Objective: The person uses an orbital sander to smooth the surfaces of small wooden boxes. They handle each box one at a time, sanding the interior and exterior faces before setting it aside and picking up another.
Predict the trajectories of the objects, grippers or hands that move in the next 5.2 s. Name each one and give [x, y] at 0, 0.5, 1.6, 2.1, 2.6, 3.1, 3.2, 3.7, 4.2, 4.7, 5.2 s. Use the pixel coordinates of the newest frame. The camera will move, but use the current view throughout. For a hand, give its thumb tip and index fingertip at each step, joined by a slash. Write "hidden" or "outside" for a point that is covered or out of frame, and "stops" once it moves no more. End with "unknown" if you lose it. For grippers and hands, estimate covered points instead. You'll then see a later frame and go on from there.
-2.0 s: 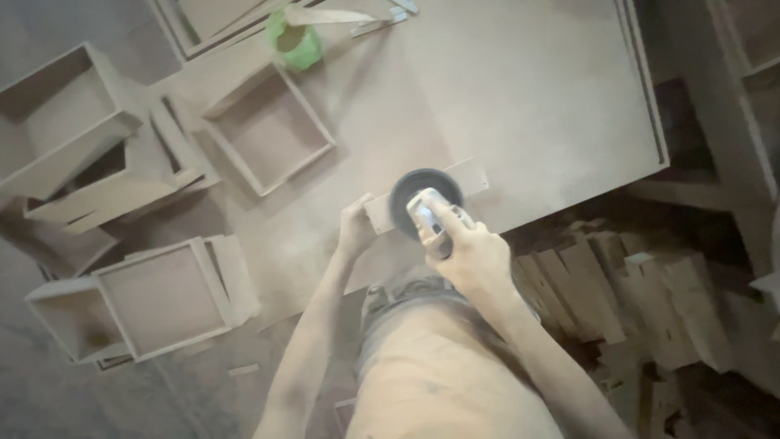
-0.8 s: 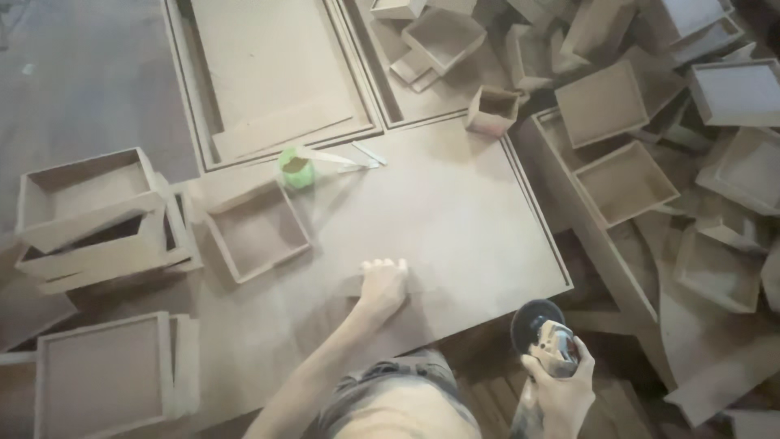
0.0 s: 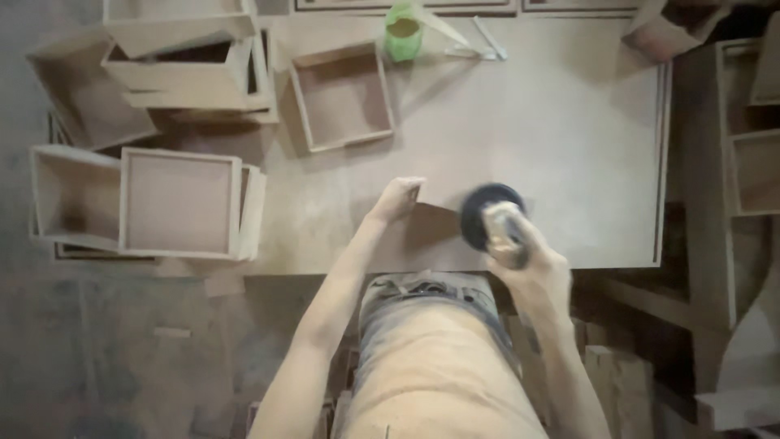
handheld sander with black disc: [502, 229] [506, 233] [563, 237] [556, 233] [532, 227] [445, 152] [442, 147] [498, 151] [530, 178] [537, 240] [524, 147]
small square wooden box: [461, 205] [460, 211] [454, 178] [458, 173] [471, 179] [469, 193] [469, 192] [464, 196] [459, 189] [487, 181] [474, 187]
left hand: [418, 187]/[426, 184] [416, 192]/[425, 188] [420, 218]/[421, 211] [403, 206]/[412, 187] [416, 218]/[418, 216] [423, 241]/[426, 230] [423, 237]/[427, 230] [424, 237]/[426, 233] [424, 231]/[419, 229] [460, 218]/[459, 210] [444, 154]/[447, 150]
right hand: [489, 257]/[515, 209] [498, 264]/[514, 213] [546, 250]/[579, 219] [536, 248]/[573, 212] [515, 244]/[544, 208] [442, 178]/[445, 139] [439, 175]/[441, 137] [488, 172]/[502, 135] [515, 200]/[540, 165] [519, 251]/[552, 232] [505, 168]/[533, 131]

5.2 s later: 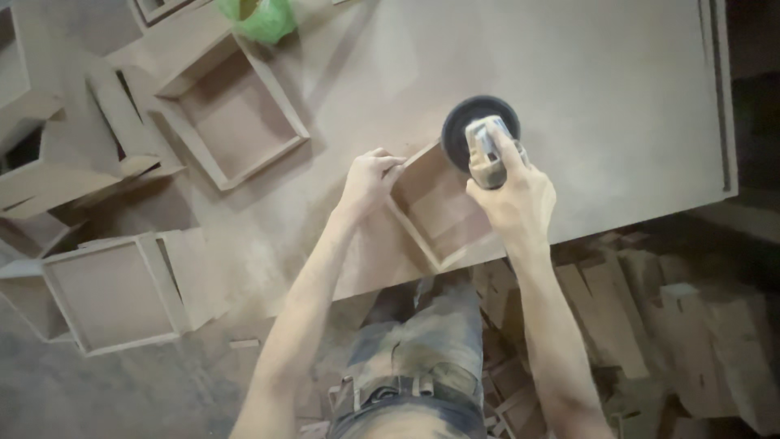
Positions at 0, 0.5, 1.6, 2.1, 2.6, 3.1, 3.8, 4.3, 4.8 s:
handheld sander with black disc: [487, 148] [519, 210] [410, 216] [426, 240] [464, 273] [520, 245] [545, 221] [606, 279] [611, 285]
small square wooden box: [451, 198] [447, 199] [465, 182] [463, 185] [459, 168] [461, 166] [452, 166] [446, 184] [417, 151]
left hand: [400, 169]/[405, 161] [395, 171]/[398, 164] [424, 152]/[436, 134] [421, 150]/[433, 134] [417, 140]/[428, 119] [419, 137]/[429, 116] [407, 135]/[415, 121] [483, 222]/[485, 213] [402, 213]/[400, 197]
right hand: [470, 182]/[493, 124] [499, 241]/[530, 192] [407, 248]/[404, 203] [422, 277]/[421, 228] [461, 310]/[463, 266] [505, 272]/[523, 240] [538, 251]/[552, 210] [577, 290]/[637, 267] [579, 300]/[643, 269]

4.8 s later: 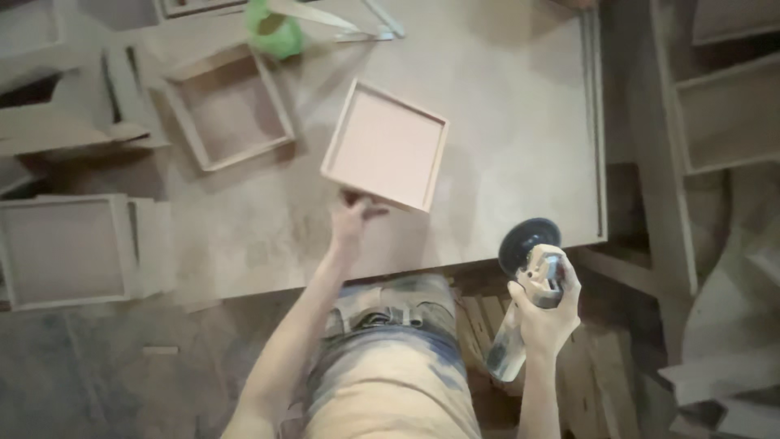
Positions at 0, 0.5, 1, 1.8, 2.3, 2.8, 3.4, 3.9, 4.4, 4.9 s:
handheld sander with black disc: [537, 271] [432, 214] [370, 178] [476, 235] [390, 231] [361, 187] [402, 249] [429, 240] [452, 239] [490, 206]
small square wooden box: [386, 146] [407, 200] [407, 200] [405, 190] [405, 181] [409, 181] [412, 170] stops
left hand: [366, 201]/[366, 186] [377, 245]/[361, 252] [375, 240]/[368, 250] [379, 230]/[371, 244] [379, 138]/[385, 137] [381, 139]/[390, 132] [377, 135]/[387, 130] [375, 131]/[382, 125] [374, 122]/[381, 122] [382, 134]/[386, 127]
right hand: [512, 284]/[562, 258] [423, 239]/[439, 200] [375, 204]/[368, 168] [460, 258]/[485, 223] [386, 261]/[391, 223] [358, 216]/[355, 176] [401, 278]/[402, 241] [420, 265]/[433, 237] [445, 261]/[456, 230] [470, 226]/[502, 196]

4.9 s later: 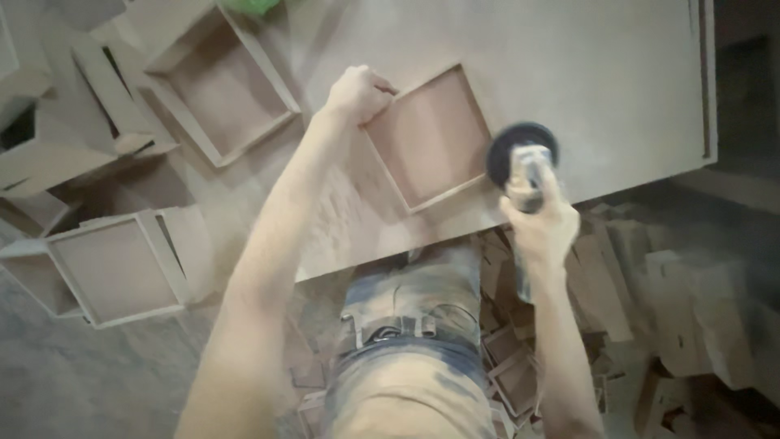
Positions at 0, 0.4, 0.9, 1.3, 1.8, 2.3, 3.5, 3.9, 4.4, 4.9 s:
handheld sander with black disc: [528, 171] [469, 95] [476, 218] [508, 200] [648, 212] [636, 209] [696, 180] [723, 166] [612, 160] [526, 173]
small square wooden box: [430, 138] [428, 147] [431, 140] [422, 144] [399, 134] [423, 133] outside hidden hidden hidden
left hand: [389, 100]/[394, 91] [382, 107]/[390, 99] [382, 106]/[391, 99] [380, 102]/[384, 97] [447, 173]/[448, 166] [377, 162]/[381, 155] outside unknown
right hand: [504, 198]/[542, 157] [457, 132]/[474, 77] [465, 243]/[482, 214] [493, 222]/[514, 189] [612, 229]/[690, 199] [598, 230]/[684, 196] [731, 190]/[718, 147] [727, 167]/[708, 126] [637, 179]/[616, 143] [522, 214]/[506, 185]

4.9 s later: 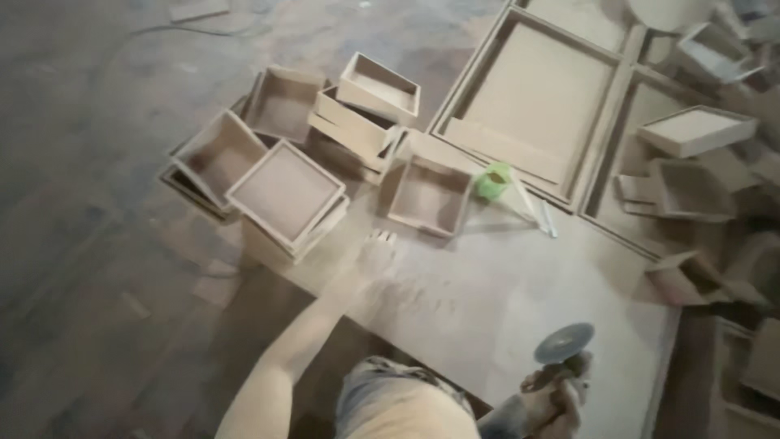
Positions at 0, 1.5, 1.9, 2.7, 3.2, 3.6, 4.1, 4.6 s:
handheld sander with black disc: [561, 363] [588, 388] [573, 367] [520, 330] [486, 324] [530, 343] [599, 415] outside
small square wooden box: [430, 195] [487, 316] [485, 320] [487, 317] [496, 319] [488, 319] [490, 321] [497, 322]
left hand: [384, 264]/[381, 260] [444, 308]/[464, 292] [447, 301]/[453, 296] [449, 313]/[453, 302] [449, 309]/[452, 300] [445, 308]/[453, 303] [444, 317]/[455, 304] [510, 314]/[506, 316]
right hand: [546, 385]/[539, 365] [572, 406]/[571, 387] [552, 371]/[594, 369] [508, 352]/[530, 319] [479, 353]/[490, 313] [521, 354]/[545, 338] [573, 422]/[617, 411] outside

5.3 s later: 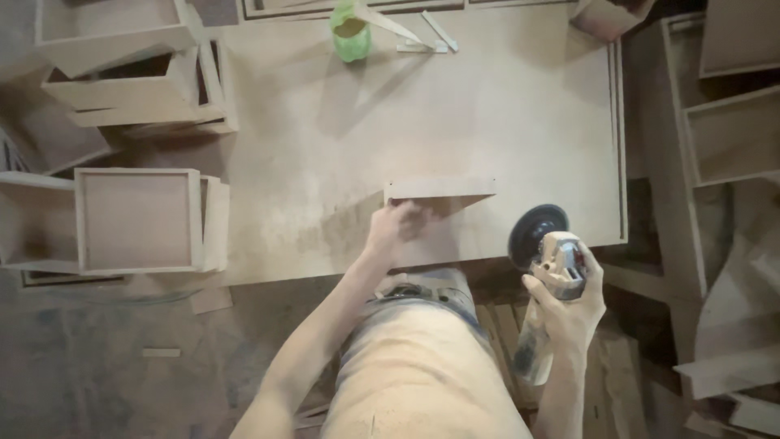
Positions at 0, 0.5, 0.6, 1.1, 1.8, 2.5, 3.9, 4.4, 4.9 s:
handheld sander with black disc: [552, 260] [483, 238] [453, 229] [463, 206] [491, 212] [476, 198] [491, 191] [404, 124] [417, 186]
small square wooden box: [439, 199] [447, 204] [448, 201] [445, 204] [438, 207] [421, 170] [421, 133] [433, 134] [433, 133]
left hand: [411, 207]/[416, 204] [399, 205]/[401, 190] [402, 207]/[399, 196] [399, 209]/[400, 200] [394, 210]/[397, 197] [407, 203]/[393, 211] [376, 140]/[373, 137] [414, 90]/[419, 89] [418, 90]/[426, 87]
right hand: [527, 279]/[578, 246] [470, 269]/[499, 220] [446, 260]/[463, 207] [461, 239]/[468, 184] [489, 242]/[504, 193] [465, 220]/[487, 184] [478, 207]/[503, 177] [403, 144]/[408, 115] [418, 208]/[421, 180]

